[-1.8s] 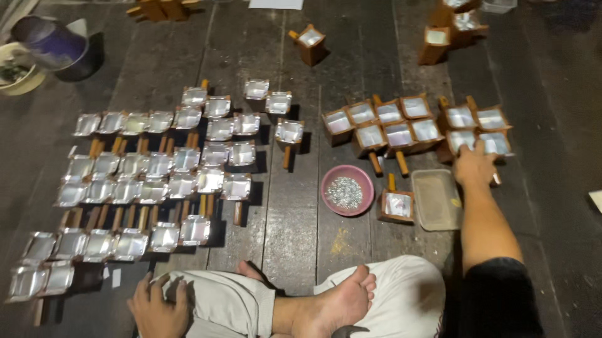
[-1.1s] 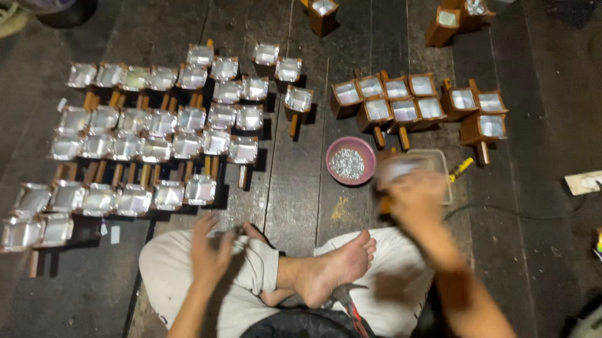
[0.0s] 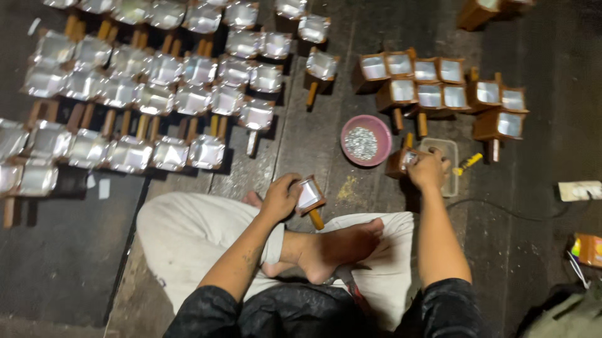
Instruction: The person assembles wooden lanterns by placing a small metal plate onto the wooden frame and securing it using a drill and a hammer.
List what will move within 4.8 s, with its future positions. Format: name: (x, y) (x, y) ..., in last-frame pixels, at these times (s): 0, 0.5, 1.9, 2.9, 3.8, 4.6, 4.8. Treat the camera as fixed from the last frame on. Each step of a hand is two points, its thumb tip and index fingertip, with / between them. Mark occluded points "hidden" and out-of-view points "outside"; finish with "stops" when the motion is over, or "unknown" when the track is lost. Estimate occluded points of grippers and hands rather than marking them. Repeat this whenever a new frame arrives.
right hand: (412, 160)/(413, 160) (420, 162)/(424, 161) (321, 161)/(321, 158) (309, 187)/(310, 181) (309, 189)/(313, 184) stops

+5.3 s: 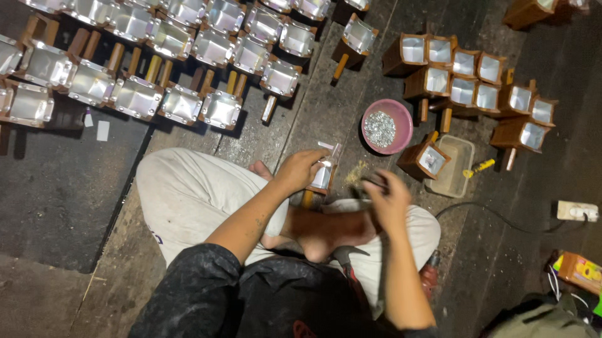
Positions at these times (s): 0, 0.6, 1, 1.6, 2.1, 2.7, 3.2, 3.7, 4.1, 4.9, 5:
red electric drill: (428, 277) (420, 287) (459, 294) (456, 219) (389, 184) (385, 174) (380, 173) stops
right hand: (364, 185)/(375, 174) (422, 304)/(407, 300) (457, 315)/(460, 297) (459, 258)/(488, 225) (404, 216)/(425, 175) (403, 206)/(421, 164) (403, 205)/(421, 164) (403, 202)/(421, 163) (411, 202)/(429, 162) (407, 203)/(425, 164) (406, 204)/(424, 164)

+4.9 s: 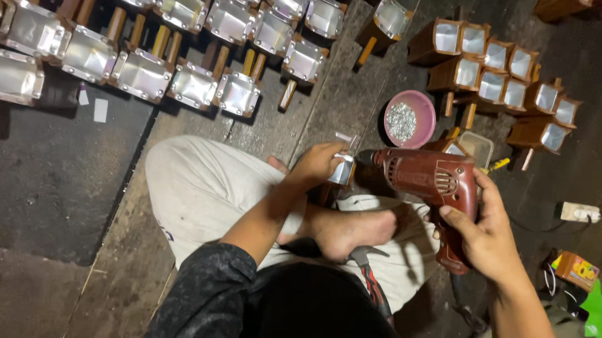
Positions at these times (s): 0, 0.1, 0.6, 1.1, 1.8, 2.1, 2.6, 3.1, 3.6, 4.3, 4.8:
red electric drill: (431, 178) (423, 176) (401, 173) (389, 167) (362, 161) (362, 159) (355, 159) (349, 158) (338, 158) (331, 154) (339, 152)
right hand: (446, 211)/(468, 170) (445, 212)/(467, 171) (446, 210)/(467, 169) (443, 209)/(463, 168) (438, 207)/(460, 166) (449, 208)/(473, 166) (442, 207)/(463, 166) (443, 205)/(462, 164) (421, 215)/(444, 171) (418, 217)/(436, 167) (420, 215)/(438, 166)

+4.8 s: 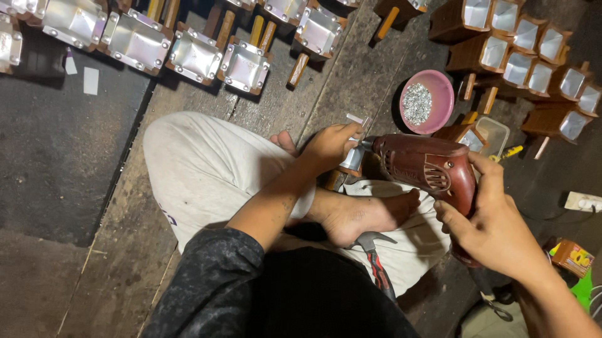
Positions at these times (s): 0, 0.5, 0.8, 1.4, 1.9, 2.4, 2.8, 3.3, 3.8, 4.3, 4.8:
red electric drill: (429, 167) (428, 162) (433, 159) (546, 206) (502, 285) (436, 275) stops
small silver nail: hidden hidden hidden hidden hidden hidden hidden hidden (440, 109) (385, 152) (378, 145)
right hand: (443, 210)/(466, 158) (440, 210)/(464, 159) (442, 206)/(467, 157) (510, 230)/(561, 186) (490, 308)/(470, 284) (423, 290)/(412, 281) (475, 191)/(483, 182) (411, 111)/(409, 107) (440, 111)/(445, 113) (388, 151)/(395, 145) (378, 150)/(378, 145)

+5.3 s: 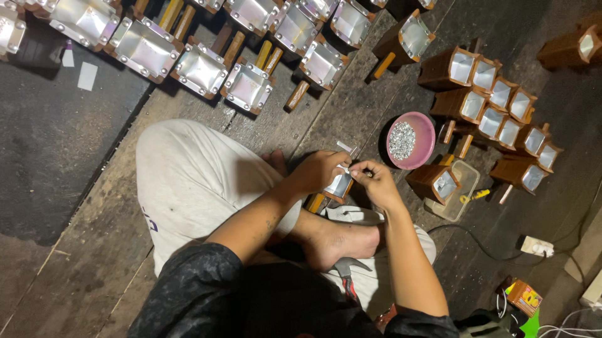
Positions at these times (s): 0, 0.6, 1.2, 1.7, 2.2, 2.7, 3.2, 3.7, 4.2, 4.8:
claw hammer with red and black handle: (349, 283) (349, 283) (349, 283) (346, 295) (384, 234) (361, 202) (370, 207) (370, 200) (374, 237) (357, 298)
right hand: (351, 172)/(351, 169) (348, 171)/(348, 167) (358, 184)/(365, 178) (340, 303)/(349, 295) (367, 243)/(394, 214) (353, 213)/(363, 200) (358, 216)/(369, 207) (357, 215)/(368, 202) (360, 245)/(377, 232) (394, 318)/(401, 328)

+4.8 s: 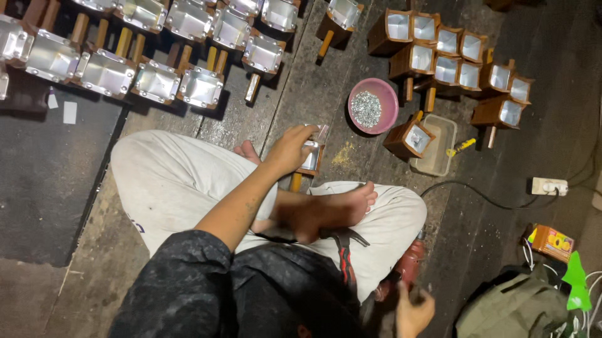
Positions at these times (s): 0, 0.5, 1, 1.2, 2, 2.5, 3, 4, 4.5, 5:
red electric drill: (407, 266) (421, 271) (513, 258) (514, 273) (398, 166) (354, 146) (352, 144) (349, 144) (347, 142) (346, 141)
left hand: (310, 149)/(318, 132) (299, 145)/(307, 125) (295, 146)/(308, 122) (294, 147)/(309, 126) (302, 146)/(304, 127) stops
right hand: (400, 281)/(411, 291) (421, 285)/(417, 271) (501, 285)/(514, 273) (504, 299)/(503, 289) (413, 209)/(448, 174) (375, 180)/(397, 142) (374, 180)/(396, 142) (371, 181)/(393, 142) (368, 177)/(391, 140) (367, 174)/(389, 137)

